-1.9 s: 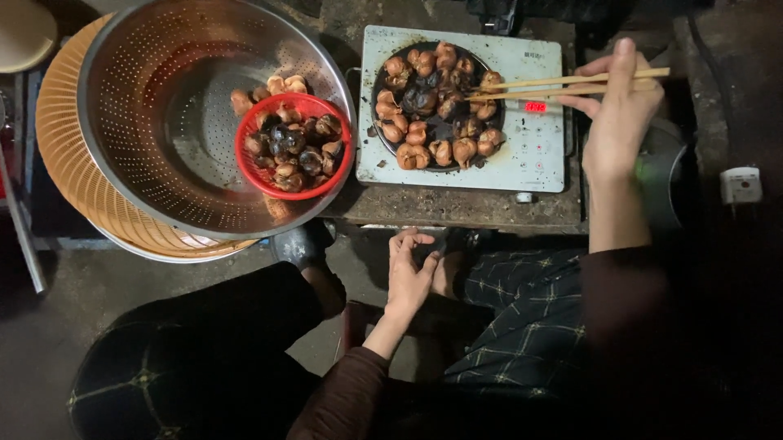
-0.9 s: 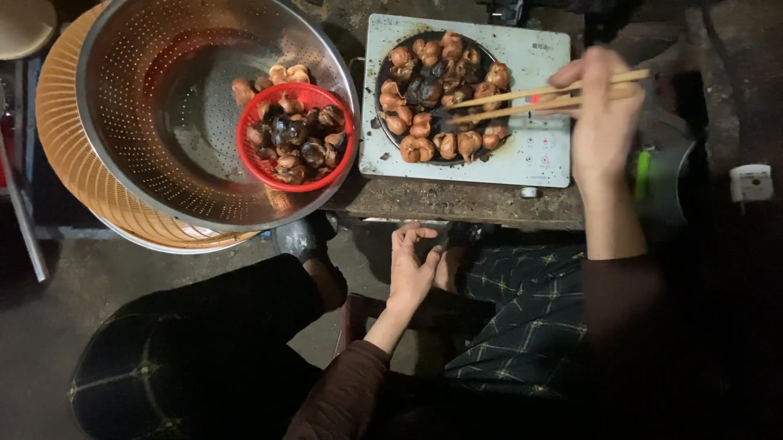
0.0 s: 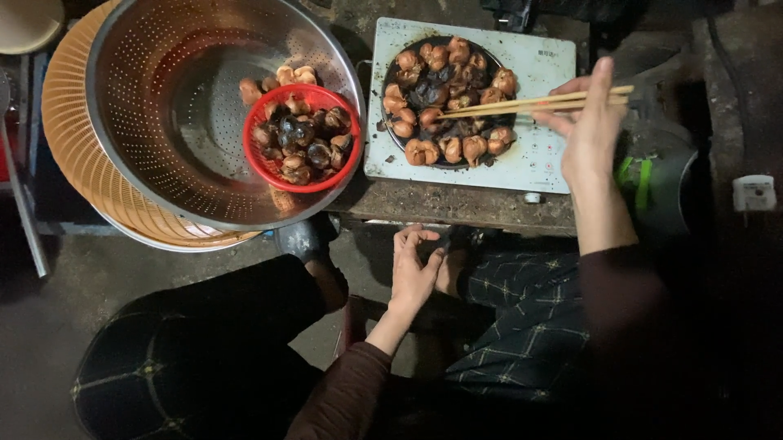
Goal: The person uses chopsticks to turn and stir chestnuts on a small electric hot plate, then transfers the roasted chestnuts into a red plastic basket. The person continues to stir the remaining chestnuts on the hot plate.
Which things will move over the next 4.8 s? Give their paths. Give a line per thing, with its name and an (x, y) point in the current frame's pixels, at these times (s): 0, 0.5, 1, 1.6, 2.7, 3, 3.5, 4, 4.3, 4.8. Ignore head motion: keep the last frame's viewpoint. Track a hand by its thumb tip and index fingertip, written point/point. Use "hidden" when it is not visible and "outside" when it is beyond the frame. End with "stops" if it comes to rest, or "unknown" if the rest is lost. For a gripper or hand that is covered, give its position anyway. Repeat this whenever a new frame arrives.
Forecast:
wooden chopsticks: (533, 104) (491, 129) (450, 91) (574, 109) (578, 105) (498, 180) (361, 194) hidden hidden hidden
red plastic basket of chestnuts: (302, 138) (302, 138) (302, 138) (302, 138) (301, 136) (141, 68) (41, 77) (55, 58) (59, 52) (62, 53)
brown chestnut: (284, 200) (284, 200) (284, 200) (284, 200) (284, 200) (284, 200) (281, 157) (407, 86) (510, 26) (492, 51)
left hand: (439, 250)/(436, 240) (436, 250)/(435, 239) (434, 250)/(435, 241) (437, 250)/(437, 241) (259, 162)/(248, 149) (125, 139)/(132, 119) (88, 185)/(68, 165) (103, 154)/(87, 148) (104, 146)/(89, 140) (102, 144)/(93, 130)
right hand: (607, 67)/(562, 89) (515, 89)/(499, 110) (466, 65)/(456, 76) (593, 57)/(579, 86) (599, 26)/(577, 68) (392, 125)/(390, 150) (281, 161)/(282, 158) (342, 91)/(339, 89) (504, 38)/(517, 18) (486, 55)/(513, 59)

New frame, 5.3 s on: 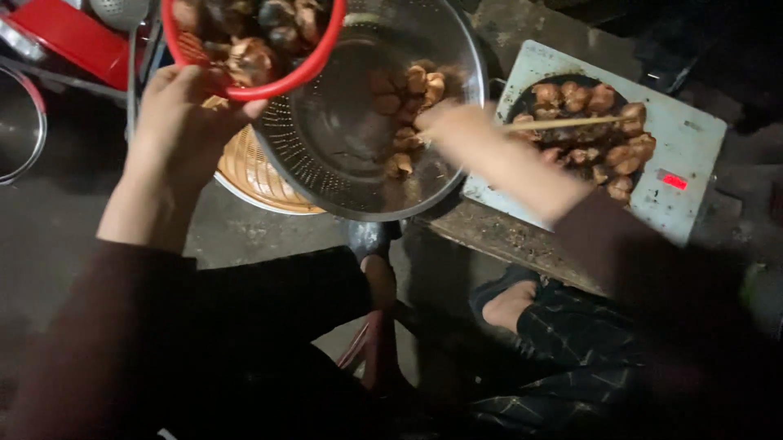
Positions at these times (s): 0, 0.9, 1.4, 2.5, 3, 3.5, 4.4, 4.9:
wooden chopsticks: (553, 123) hidden hidden (474, 132) (642, 169) (632, 136) (586, 69) (513, 75)
red plastic basket of chestnuts: (253, 18) (261, 12) (265, 14) (267, 5) outside (277, 1) (273, 2) outside
brown chestnut: hidden (599, 62) (588, 90) (594, 86) (594, 86) (594, 86) hidden hidden
brown chestnut: hidden hidden hidden hidden (532, 183) (515, 160) (520, 164) (523, 166)
left hand: (265, 98)/(253, 87) (265, 112)/(248, 107) (266, 111)/(251, 109) (278, 110)/(271, 86) (280, 98)/(248, 84) (282, 99)/(254, 94) (239, 64)/(244, 60) (234, 72)/(224, 69)
right hand: (440, 140)/(417, 133) (588, 73)/(600, 57) (593, 86)/(589, 84) (374, 147)/(379, 134) (538, 194)/(521, 171) (526, 170)/(516, 172) (486, 122)/(473, 105) (445, 112)/(412, 82)

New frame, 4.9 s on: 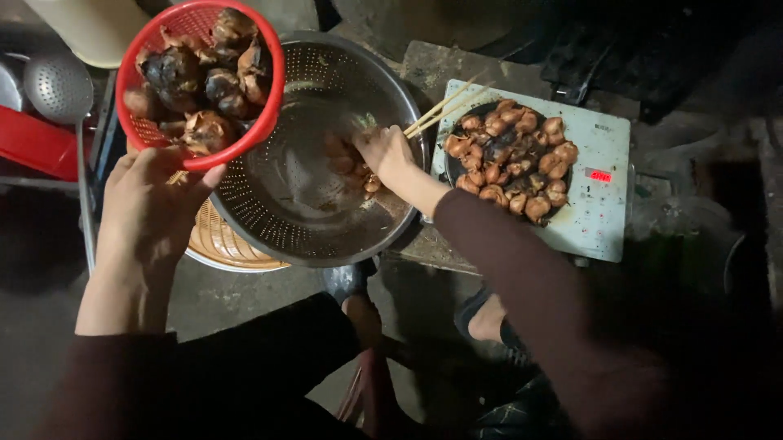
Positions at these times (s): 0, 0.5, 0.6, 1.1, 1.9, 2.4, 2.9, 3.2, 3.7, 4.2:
wooden chopsticks: (440, 110) (428, 144) (432, 151) (433, 150) (460, 119) (449, 120) (442, 103) (572, 65) (556, 87) (564, 97)
red plastic basket of chestnuts: (199, 83) (197, 81) (198, 81) (207, 78) (210, 102) (61, 142) (91, 109) (104, 101) (130, 92) (235, 106)
brown chestnut: hidden hidden hidden hidden hidden hidden (348, 149) (477, 94) (478, 97) (475, 109)
left hand: (183, 152)/(173, 152) (213, 172)/(200, 168) (211, 170)/(186, 157) (220, 167)/(201, 161) (189, 149)/(193, 137) (66, 187)/(64, 175) (130, 184)/(94, 180) (123, 168)/(108, 167) (164, 174)/(148, 178) (217, 169)/(219, 155)
right hand: (390, 151)/(354, 130) (366, 162)/(357, 146) (368, 170)/(353, 149) (360, 178)/(358, 159) (400, 175)/(396, 154) (379, 179)/(388, 164) (362, 149)/(358, 143) (486, 97)/(478, 84) (483, 102)/(475, 98) (472, 110)/(475, 89)

